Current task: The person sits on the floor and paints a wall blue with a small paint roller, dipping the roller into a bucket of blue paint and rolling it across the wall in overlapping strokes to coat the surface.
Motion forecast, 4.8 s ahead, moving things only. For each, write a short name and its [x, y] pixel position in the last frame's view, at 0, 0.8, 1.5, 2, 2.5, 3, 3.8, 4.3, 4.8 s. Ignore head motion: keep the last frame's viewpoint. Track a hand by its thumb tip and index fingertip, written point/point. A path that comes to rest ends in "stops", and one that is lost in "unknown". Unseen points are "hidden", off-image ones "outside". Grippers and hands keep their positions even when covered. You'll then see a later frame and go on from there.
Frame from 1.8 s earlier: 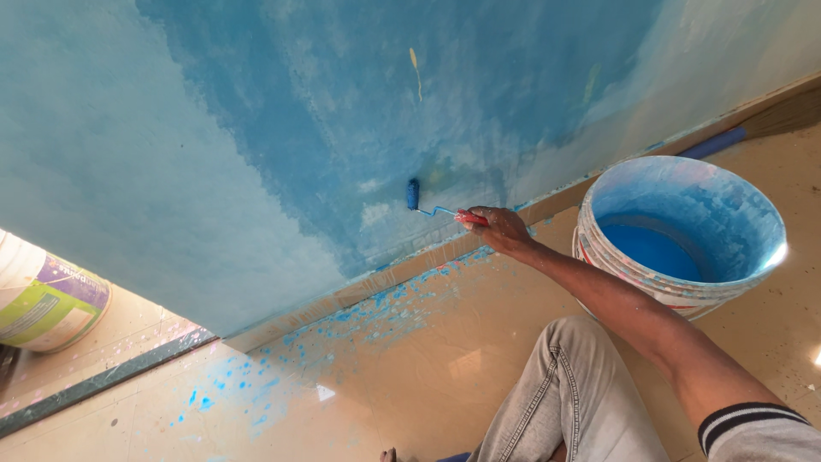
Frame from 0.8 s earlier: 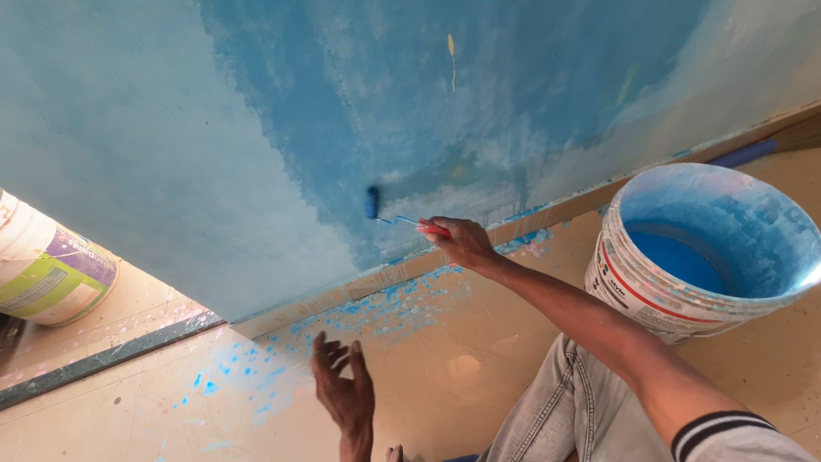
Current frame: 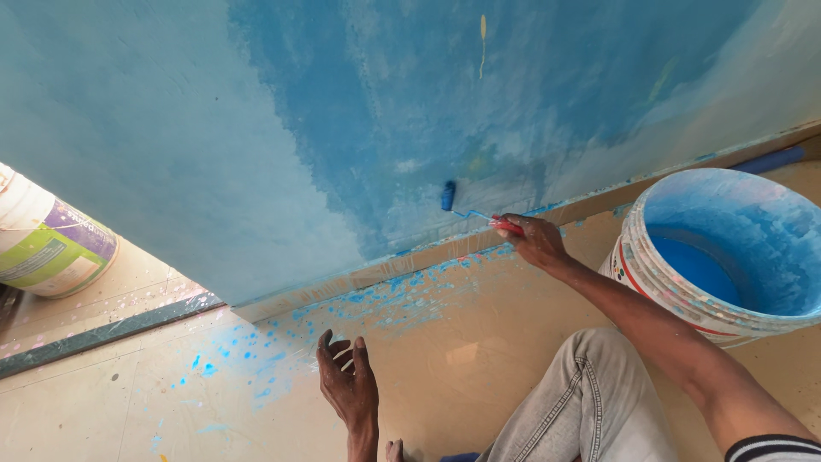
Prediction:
small blue paint roller with red handle: [473, 213] [454, 216] [451, 222] [436, 231] [456, 231] [430, 244] [400, 212] [406, 212] [408, 206]
left hand: [359, 341]/[330, 331] [349, 345]/[320, 336] [342, 349]/[316, 341] [343, 349]/[317, 341] [346, 347]/[321, 340] [339, 347]/[316, 342] [337, 350]/[315, 344] stops
right hand: [496, 231]/[494, 216] [491, 228]/[483, 213] [482, 237]/[478, 224] [470, 245]/[465, 230] [481, 243]/[475, 230] [441, 269]/[439, 259] [409, 246]/[401, 236] [414, 241]/[404, 234] [415, 235]/[405, 233]

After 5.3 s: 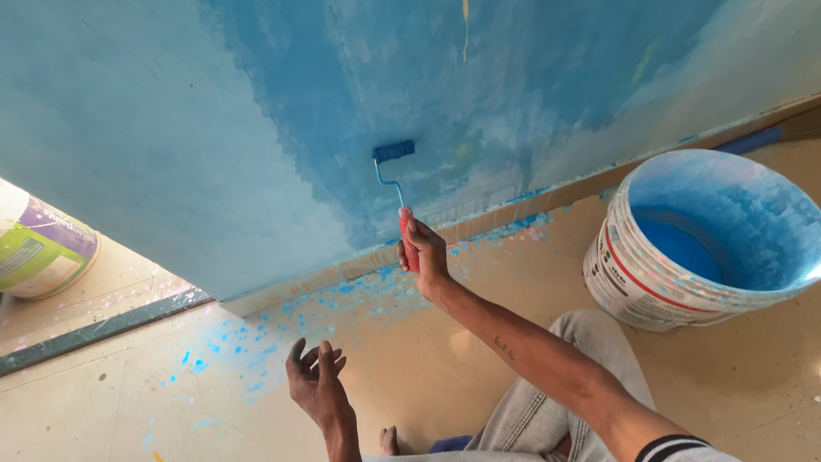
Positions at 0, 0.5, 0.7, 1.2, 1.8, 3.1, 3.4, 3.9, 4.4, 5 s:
small blue paint roller with red handle: [399, 187] [417, 215] [417, 212] [432, 220] [444, 204] [427, 237] [384, 239] [387, 222] [368, 189] [372, 200]
left hand: [325, 344]/[304, 339] [325, 346]/[303, 341] [324, 347]/[302, 342] [322, 347]/[301, 342] [320, 347]/[299, 343] [385, 330]/[362, 319] [405, 292]/[384, 285] [409, 265]/[387, 249] [398, 246]/[372, 228] [397, 246]/[373, 228]
right hand: [411, 227]/[401, 223] [427, 245]/[419, 242] [426, 245]/[417, 242] [439, 245]/[433, 239] [457, 237]/[448, 236] [442, 268]/[435, 259] [399, 276]/[392, 276] [396, 251]/[392, 249] [383, 235]/[378, 233] [382, 235]/[377, 231]

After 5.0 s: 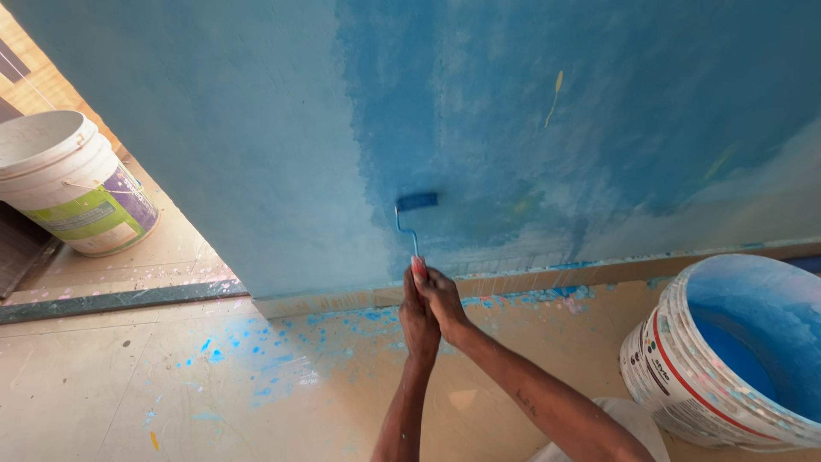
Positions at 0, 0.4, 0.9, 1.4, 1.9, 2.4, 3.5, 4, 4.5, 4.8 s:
small blue paint roller with red handle: [414, 236] [410, 226] [409, 224] [410, 196] [408, 191] [419, 227] [397, 102] [384, 179] [428, 171] [441, 231]
left hand: [428, 286]/[409, 263] [424, 284]/[404, 262] [418, 277]/[400, 253] [420, 251]/[402, 226] [424, 252]/[404, 227] [431, 272]/[412, 248] [401, 177]/[379, 146] [369, 234]/[357, 206] [435, 229]/[413, 204] [455, 277]/[436, 255]
right hand: [416, 272]/[411, 267] [412, 268]/[406, 268] [410, 263]/[401, 262] [412, 235]/[402, 229] [412, 234]/[406, 229] [414, 257]/[412, 248] [396, 160]/[385, 151] [372, 219]/[360, 212] [426, 218]/[419, 210] [445, 266]/[437, 264]

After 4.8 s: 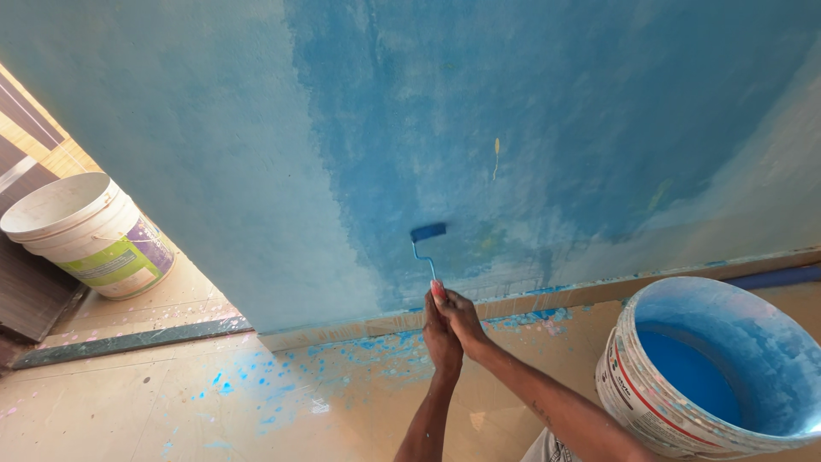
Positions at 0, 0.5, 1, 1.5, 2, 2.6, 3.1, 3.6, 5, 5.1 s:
small blue paint roller with red handle: [430, 262] [386, 169] [421, 223] [408, 134] [424, 233] [401, 152] [412, 211] [403, 159] [697, 379] [688, 377]
left hand: [445, 305]/[426, 285] [434, 219]/[403, 201] [433, 274]/[414, 253] [426, 201]/[399, 176] [437, 282]/[416, 262] [419, 217]/[393, 193] [424, 265]/[404, 243] [405, 220]/[390, 196] [462, 441]/[436, 409] [460, 439]/[432, 408]
right hand: [434, 295]/[429, 293] [411, 215]/[406, 209] [424, 263]/[419, 255] [413, 188]/[410, 177] [425, 269]/[425, 258] [404, 203]/[402, 191] [412, 256]/[410, 243] [402, 210]/[394, 202] [717, 383]/[728, 384] [716, 382]/[716, 378]

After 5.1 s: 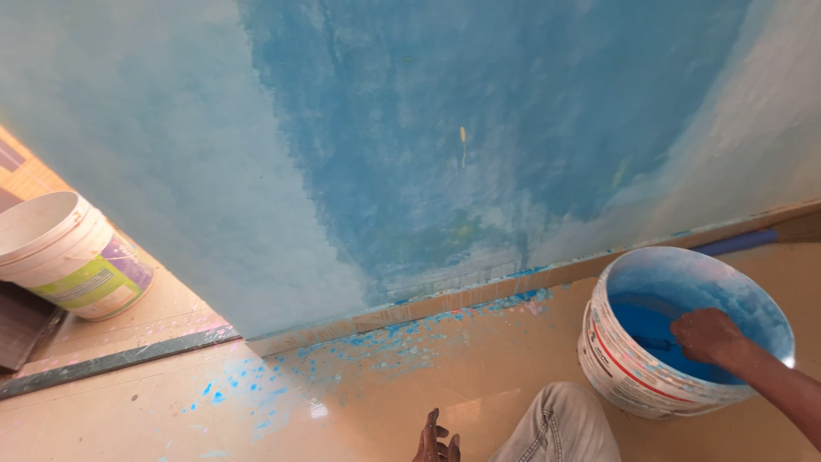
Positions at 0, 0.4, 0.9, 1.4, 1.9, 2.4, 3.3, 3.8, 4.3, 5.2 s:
small blue paint roller with red handle: [666, 343] [666, 351] [678, 339] [654, 334] [677, 329] [778, 302] [778, 291] [746, 298] [743, 315] [505, 286]
left hand: [456, 424]/[426, 398] [451, 429]/[427, 405] [448, 431]/[423, 407] [450, 431]/[424, 404] [451, 432]/[426, 405] [455, 430]/[430, 404] [454, 428]/[429, 403] [452, 426]/[428, 401] [452, 423]/[429, 399] [471, 385]/[444, 358]
right hand: [691, 344]/[690, 341] [686, 345]/[685, 346] [706, 343]/[697, 336] [675, 336]/[669, 336] [717, 353]/[705, 336] [798, 342]/[800, 326] [798, 363]/[802, 354] [780, 372]/[788, 366] [776, 377]/[779, 371] [503, 330]/[497, 321]

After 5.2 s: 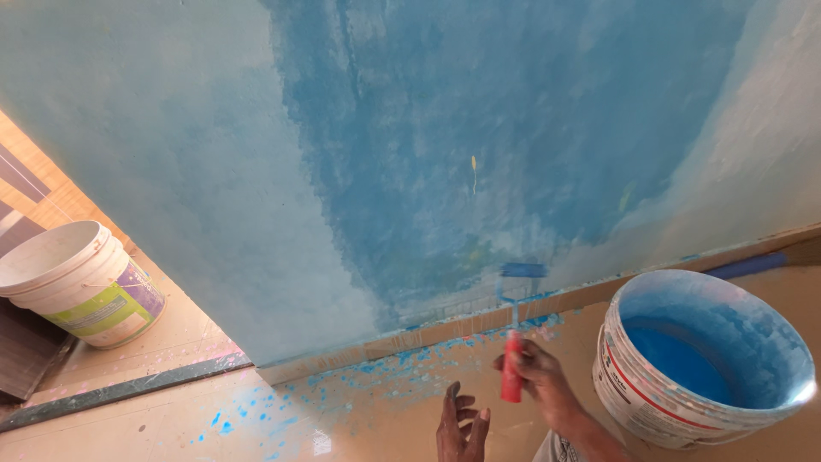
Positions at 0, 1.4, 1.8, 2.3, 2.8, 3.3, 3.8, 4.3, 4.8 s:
small blue paint roller with red handle: [516, 312] [380, 160] [403, 252] [375, 44] [403, 155] [410, 235] [433, 79] [385, 255] [399, 41]
left hand: [483, 416]/[455, 388] [398, 221]/[373, 198] [412, 301]/[394, 280] [396, 119]/[369, 89] [418, 216]/[396, 192] [416, 284]/[399, 263] [411, 154]/[407, 114] [389, 304]/[374, 280] [403, 123]/[381, 90]
right hand: [516, 357]/[508, 348] [387, 212]/[381, 202] [404, 288]/[400, 275] [384, 103]/[373, 103] [411, 205]/[402, 199] [413, 275]/[404, 269] [421, 135]/[405, 130] [384, 292]/[376, 288] [399, 102]/[383, 103]

